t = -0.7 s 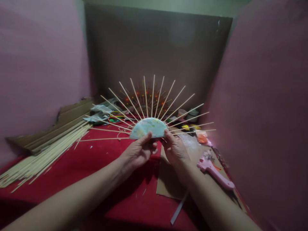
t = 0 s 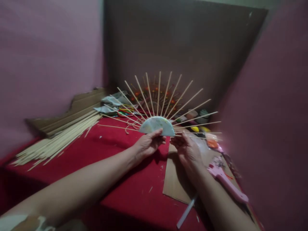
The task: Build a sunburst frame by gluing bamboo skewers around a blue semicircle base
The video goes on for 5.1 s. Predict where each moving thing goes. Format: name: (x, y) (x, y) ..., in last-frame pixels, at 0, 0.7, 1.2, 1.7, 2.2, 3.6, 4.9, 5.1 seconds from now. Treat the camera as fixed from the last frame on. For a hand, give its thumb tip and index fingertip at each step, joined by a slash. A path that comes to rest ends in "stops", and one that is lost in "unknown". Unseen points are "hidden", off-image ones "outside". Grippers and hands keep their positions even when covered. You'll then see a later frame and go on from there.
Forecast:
right hand: (181, 132)/(178, 133) (180, 133)/(179, 132) (179, 136)/(180, 135) (177, 137)/(181, 134) (182, 137)/(182, 135) (177, 137)/(180, 135) stops

